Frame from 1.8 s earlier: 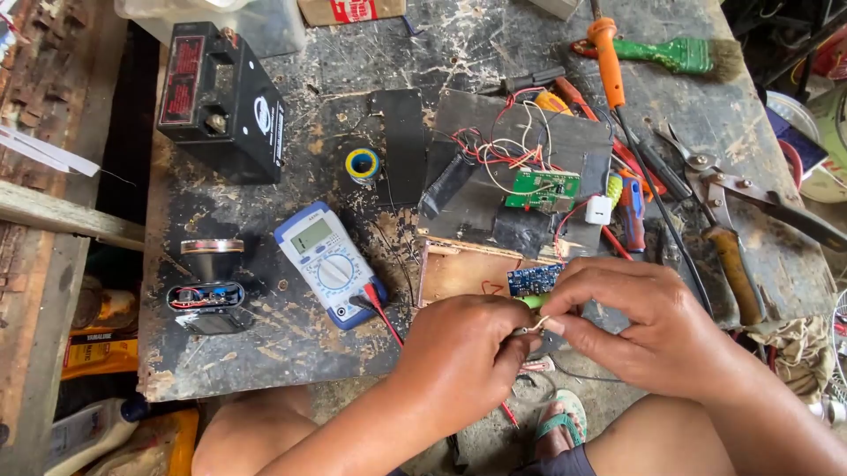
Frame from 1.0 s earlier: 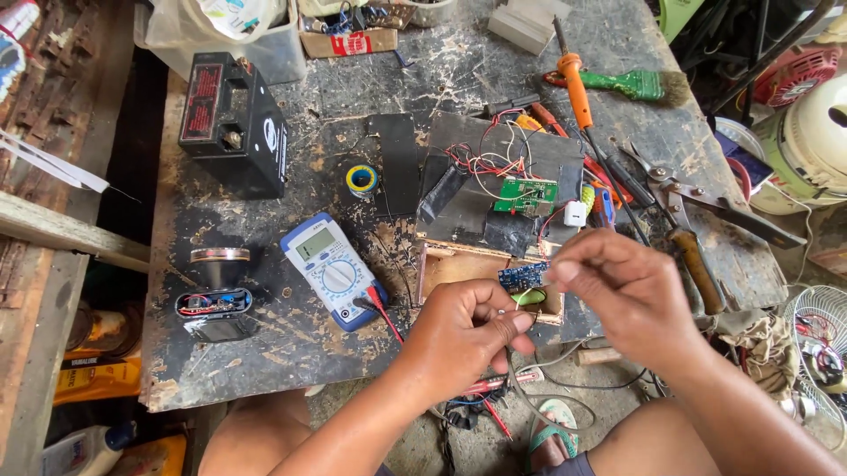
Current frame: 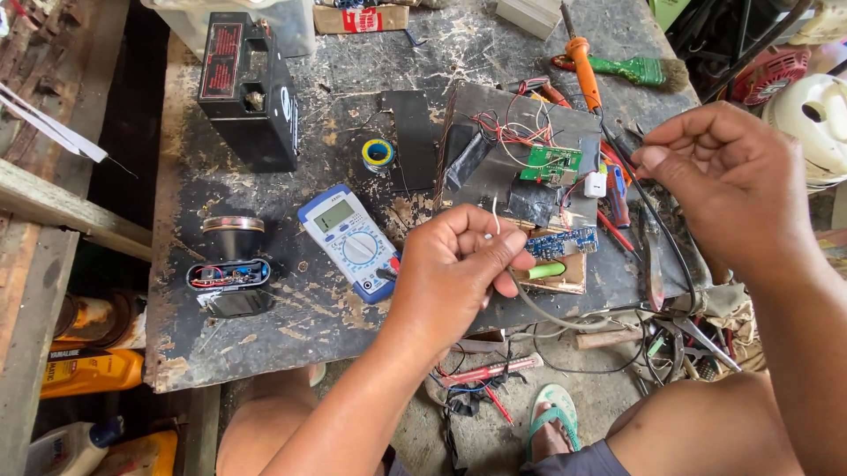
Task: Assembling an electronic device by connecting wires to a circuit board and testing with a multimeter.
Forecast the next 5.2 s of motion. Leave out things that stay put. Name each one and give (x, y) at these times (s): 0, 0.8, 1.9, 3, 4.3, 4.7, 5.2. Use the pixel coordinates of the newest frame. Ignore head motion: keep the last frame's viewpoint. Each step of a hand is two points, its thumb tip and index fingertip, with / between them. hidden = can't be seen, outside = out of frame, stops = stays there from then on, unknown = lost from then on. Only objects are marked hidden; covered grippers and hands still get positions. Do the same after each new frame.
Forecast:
gray cable with stripped wires: (536, 307) (524, 282) (527, 278) (560, 277) (573, 233) (561, 224) (559, 229)
left hand: (517, 242)/(515, 239) (513, 218)/(513, 220) (520, 210)/(521, 209) (569, 228)/(551, 228) (562, 165)/(574, 147) (528, 160)/(545, 145) (525, 170)/(542, 155)
right hand: (650, 160)/(656, 142) (568, 196)/(569, 150) (550, 204)/(567, 161) (566, 216)/(571, 206) (588, 194)/(580, 178) (581, 188)/(577, 175) (580, 195)/(575, 186)

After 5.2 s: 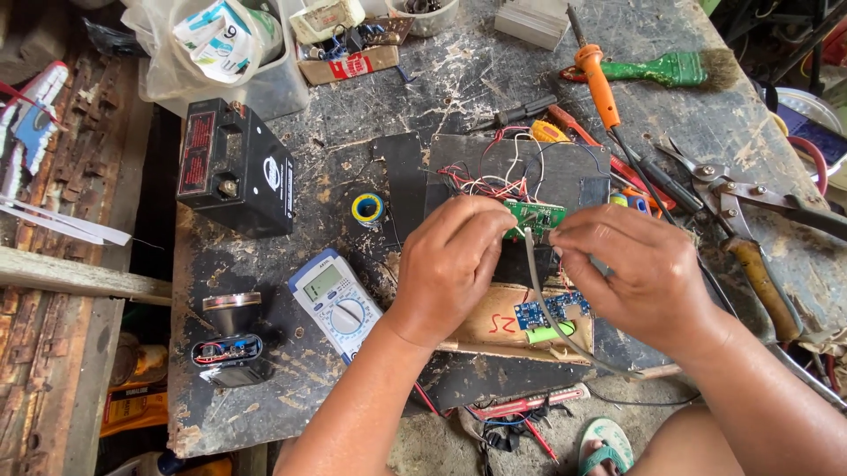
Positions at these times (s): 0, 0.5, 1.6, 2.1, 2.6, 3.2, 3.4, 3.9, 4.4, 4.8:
gray cable with stripped wires: (540, 300) (535, 294) (535, 294) (533, 294) (532, 296) (561, 292) stops
left hand: (494, 233)/(508, 221) (493, 226)/(499, 217) (492, 226)/(497, 215) (493, 228)/(498, 216) (495, 228)/(496, 219) (489, 249)/(502, 199) (493, 252)/(504, 199) (501, 249)/(508, 194) (504, 252)/(526, 184) (504, 253)/(533, 179)
right hand: (570, 252)/(561, 244) (560, 256)/(555, 248) (561, 256)/(553, 249) (559, 255)/(553, 251) (557, 255)/(553, 255) (582, 238)/(587, 231) (574, 242)/(577, 230) stops

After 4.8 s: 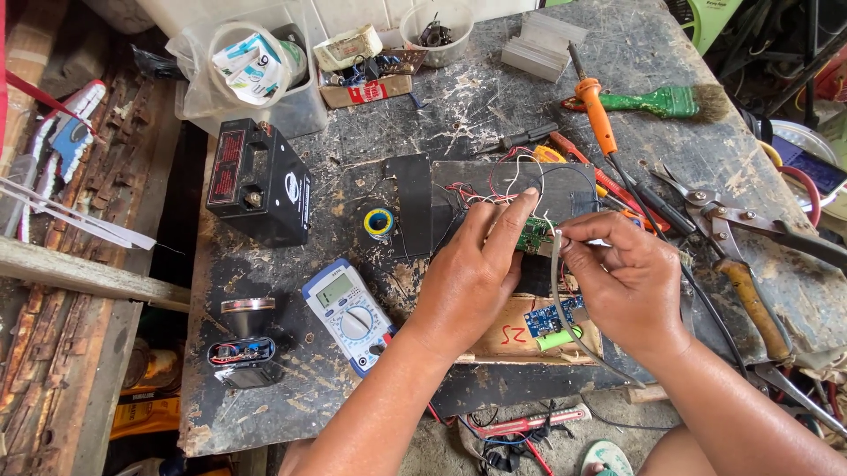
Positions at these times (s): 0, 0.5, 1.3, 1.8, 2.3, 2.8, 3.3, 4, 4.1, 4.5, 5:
gray cable with stripped wires: (556, 301) (560, 302) (561, 297) (551, 307) (549, 312) (542, 313) (538, 305) stops
green circuit board with wires: (535, 235) (536, 237) (537, 239) (529, 239) (514, 232) (536, 237) stops
left hand: (506, 262)/(532, 194) (505, 260)/(530, 191) (520, 263)/(536, 193) (513, 251)/(519, 217) (526, 238)/(544, 213) (520, 236)/(525, 233) (506, 235)/(510, 234) stops
right hand: (570, 252)/(568, 241) (574, 242)/(575, 238) (574, 244)/(575, 238) (563, 248)/(563, 249) (566, 252)/(561, 253) (560, 252)/(547, 260) (550, 255)/(543, 253) (552, 250)/(543, 249) stops

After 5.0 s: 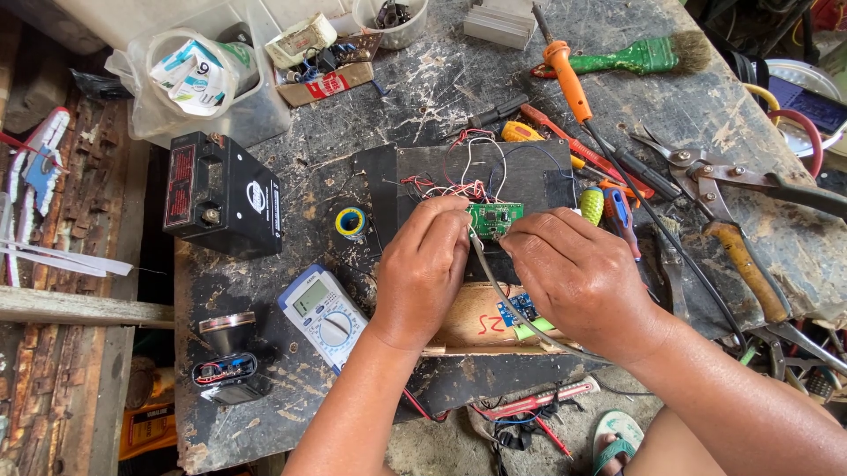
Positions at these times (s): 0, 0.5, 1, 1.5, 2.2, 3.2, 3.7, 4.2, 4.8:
gray cable with stripped wires: (503, 295) (502, 295) (526, 296) (540, 289) (542, 300) (541, 304) (538, 301) (539, 302) (548, 301)
green circuit board with wires: (495, 219) (494, 220) (486, 232) (495, 230) (491, 238) (490, 245) (488, 238) (488, 236) (493, 243)
left hand: (462, 223)/(468, 222) (462, 225)/(468, 223) (446, 234)/(462, 216) (449, 239)/(440, 177) (443, 243)/(439, 189) (459, 254)/(439, 227) (453, 233)/(448, 237) (449, 233)/(447, 240) (459, 255)/(458, 249)
right hand: (510, 236)/(503, 239) (511, 237)/(505, 239) (539, 225)/(530, 227) (544, 218)/(541, 213) (541, 230)/(541, 226) (540, 241)/(539, 237) (539, 236)/(537, 230) (537, 234)/(536, 226) (549, 231)/(550, 224)

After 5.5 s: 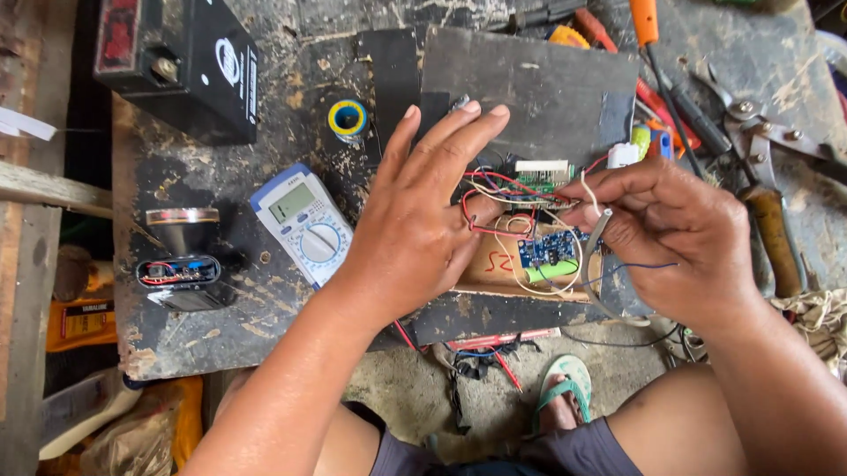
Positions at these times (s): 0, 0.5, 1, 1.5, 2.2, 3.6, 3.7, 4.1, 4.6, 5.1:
gray cable with stripped wires: (585, 264) (585, 272) (585, 273) (582, 271) (572, 277) (576, 331) (573, 330) (573, 309) (584, 296) (586, 290)
green circuit board with wires: (536, 189) (533, 188) (532, 193) (520, 196) (508, 201) (521, 203) (522, 209) (530, 222) (540, 221) (555, 189)
left hand: (490, 215)/(486, 211) (464, 233)/(480, 204) (474, 207)/(471, 191) (423, 190)/(433, 166) (498, 248)/(473, 177) (453, 191)/(465, 172) (454, 191)/(471, 178) (465, 201)/(484, 182) (464, 189)/(486, 162) (526, 261)/(549, 172)
right hand: (590, 223)/(598, 203) (587, 218)/(595, 197) (588, 211)/(589, 195) (588, 208)/(589, 196) (585, 211)/(591, 200) (581, 269)/(586, 258) (571, 267)/(572, 257) (577, 239)/(563, 225) (611, 215)/(598, 197) (619, 204)/(606, 188)

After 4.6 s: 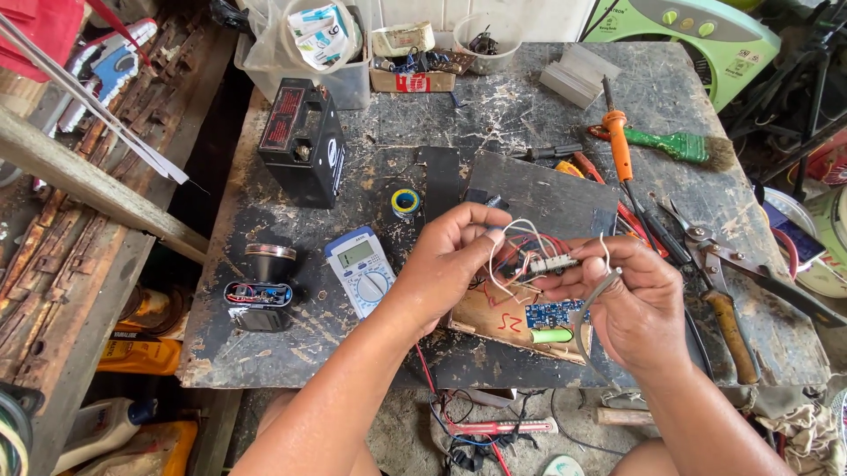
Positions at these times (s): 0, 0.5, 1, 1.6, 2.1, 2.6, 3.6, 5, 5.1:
gray cable with stripped wires: (577, 324) (578, 317) (582, 309) (584, 309) (576, 305) (573, 295) (581, 294) stops
green circuit board with wires: (547, 267) (557, 246) (548, 245) (553, 242) (544, 240) (536, 242) (554, 241) (560, 247) (560, 247)
left hand: (495, 240)/(511, 226) (539, 283)/(556, 222) (480, 233)/(488, 209) (492, 238)/(471, 189) (483, 236)/(503, 225) (502, 249)/(513, 220) (491, 230)/(494, 222) (537, 261)/(533, 234) (532, 259)/(530, 237)
right hand: (594, 266)/(585, 254) (598, 257)/(590, 248) (603, 256)/(596, 248) (611, 245)/(606, 237) (601, 240)/(593, 234) (591, 234)/(579, 235) (595, 229)/(592, 229) stops

